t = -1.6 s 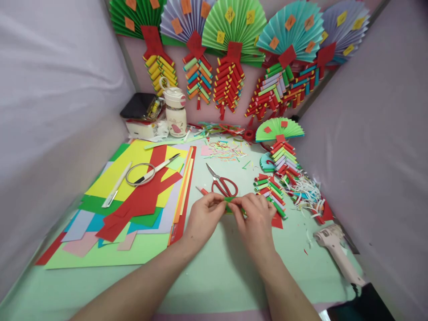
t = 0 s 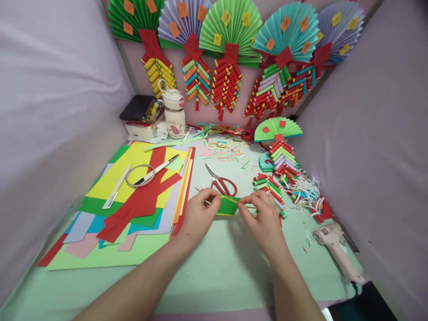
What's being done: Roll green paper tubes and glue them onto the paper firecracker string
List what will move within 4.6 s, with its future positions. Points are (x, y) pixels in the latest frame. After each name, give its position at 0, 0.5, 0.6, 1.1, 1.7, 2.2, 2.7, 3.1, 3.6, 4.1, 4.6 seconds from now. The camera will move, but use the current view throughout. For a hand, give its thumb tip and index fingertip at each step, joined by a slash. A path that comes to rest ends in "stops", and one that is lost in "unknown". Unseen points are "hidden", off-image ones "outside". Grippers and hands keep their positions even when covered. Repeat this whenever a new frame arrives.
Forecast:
green paper with yellow edges: (227, 206) (229, 211) (229, 212) (230, 213) (227, 213) (227, 210) (223, 206) (224, 205) (223, 204) (215, 201) (223, 205)
left hand: (220, 197)/(222, 201) (223, 197)/(221, 203) (223, 196)/(220, 202) (226, 197)/(221, 202) (231, 203)/(224, 194) (231, 203)/(229, 202) (226, 203)/(227, 202) (230, 205)/(232, 203) (221, 196)/(224, 200) (213, 188)/(216, 193) (218, 192)/(222, 197)
right hand: (241, 203)/(240, 207) (244, 203)/(247, 208) (243, 203)/(246, 208) (243, 202)/(247, 207) (237, 204)/(243, 203) (239, 202)/(243, 197) (240, 203)/(239, 204) (240, 202)/(240, 206) (244, 192)/(243, 194) (226, 142)/(224, 137) (231, 191)/(230, 197)

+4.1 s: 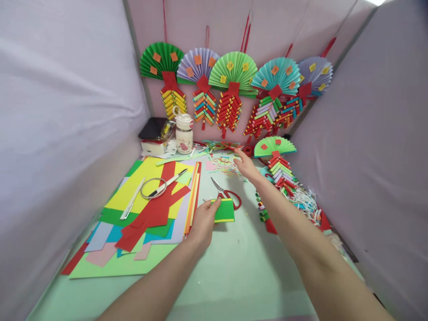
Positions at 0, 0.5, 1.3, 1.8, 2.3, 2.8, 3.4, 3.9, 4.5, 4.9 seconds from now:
green paper with yellow edges: (224, 210) (232, 214) (229, 203) (237, 202) (238, 229) (240, 242) (240, 230) stops
red pen: (206, 202) (206, 202) (206, 202) (206, 202) (206, 202) (206, 202) (243, 216) (244, 230) (242, 233) (244, 235)
left hand: (223, 198)/(225, 203) (228, 202)/(230, 207) (227, 202)/(228, 199) (235, 205)/(235, 199) (232, 223)/(234, 221) (233, 237)/(241, 226) (235, 233)/(242, 224) (239, 227)/(240, 219) (238, 236)/(238, 234) (234, 238)/(236, 235)
right hand: (232, 158)/(230, 154) (239, 201)/(237, 207) (247, 205)/(241, 202) (248, 202)/(246, 204) (241, 212)/(237, 210) (220, 204)/(223, 207) (244, 217)/(242, 216) (243, 239)/(239, 226) (244, 239)/(237, 231) (251, 213)/(251, 214)

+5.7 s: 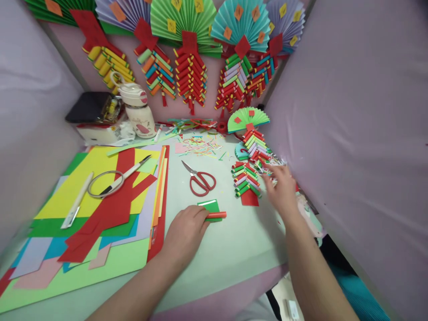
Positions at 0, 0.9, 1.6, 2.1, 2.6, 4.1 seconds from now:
left hand: (208, 221)/(209, 218) (207, 218)/(209, 219) (209, 217)/(210, 218) (202, 212)/(206, 214) (208, 218)/(210, 214) (196, 211)/(202, 197)
right hand: (265, 178)/(263, 170) (222, 222)/(217, 215) (219, 216)/(214, 213) (219, 210)/(217, 213) (219, 210)/(216, 206) (212, 206)/(208, 205)

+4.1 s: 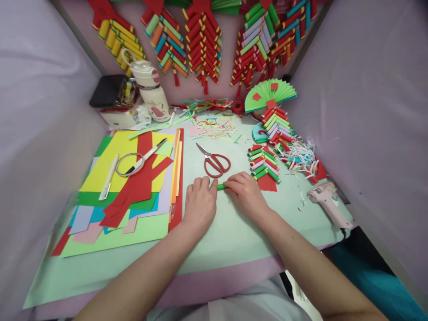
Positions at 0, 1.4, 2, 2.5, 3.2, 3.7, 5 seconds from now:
green paper with yellow edges: (221, 187) (190, 160) (208, 170) (212, 170) (212, 172) (210, 172) (206, 172)
left hand: (210, 192)/(216, 179) (189, 156)/(190, 154) (213, 170)/(213, 166) (214, 175)/(217, 165) (215, 176)/(219, 163) (215, 176)/(217, 171) (209, 169)/(210, 167)
right hand: (226, 188)/(222, 186) (212, 181)/(213, 189) (221, 177)/(213, 168) (217, 180)/(212, 170) (217, 183)/(211, 170) (217, 185)/(210, 169) (216, 182)/(212, 183)

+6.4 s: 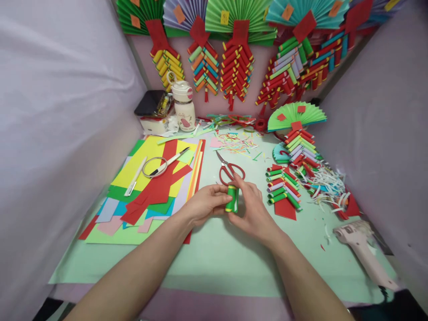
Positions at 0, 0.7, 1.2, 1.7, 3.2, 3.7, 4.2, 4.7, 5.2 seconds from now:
green paper with yellow edges: (231, 199) (229, 188) (228, 189) (228, 191) (230, 200) (229, 200) (231, 201) (230, 199) (232, 193)
left hand: (235, 197)/(234, 193) (233, 193)/(233, 183) (233, 194)/(232, 185) (233, 192)/(231, 186) (232, 198)/(239, 190) (232, 197)/(235, 191) (233, 195)/(238, 193) stops
right hand: (232, 211)/(234, 174) (236, 199)/(231, 186) (234, 200)/(231, 186) (233, 205)/(234, 179) (224, 214)/(239, 173) (224, 215)/(240, 174) (226, 216)/(248, 173) (227, 212)/(245, 174) (241, 195)/(239, 192)

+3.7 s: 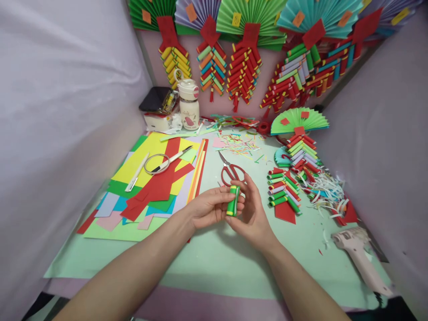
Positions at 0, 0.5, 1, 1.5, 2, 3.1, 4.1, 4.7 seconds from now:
left hand: (237, 197)/(239, 192) (237, 196)/(242, 194) (239, 197)/(244, 193) (240, 201)/(244, 194) (239, 203)/(245, 196) (241, 203)/(247, 196) (238, 199)/(237, 194) (241, 201)/(243, 194)
right hand: (228, 215)/(245, 175) (230, 216)/(253, 175) (230, 212)/(250, 175) (244, 196)/(243, 193) (244, 197)/(244, 194) (247, 196)/(245, 197) (357, 182)/(348, 178) (233, 217)/(239, 177)

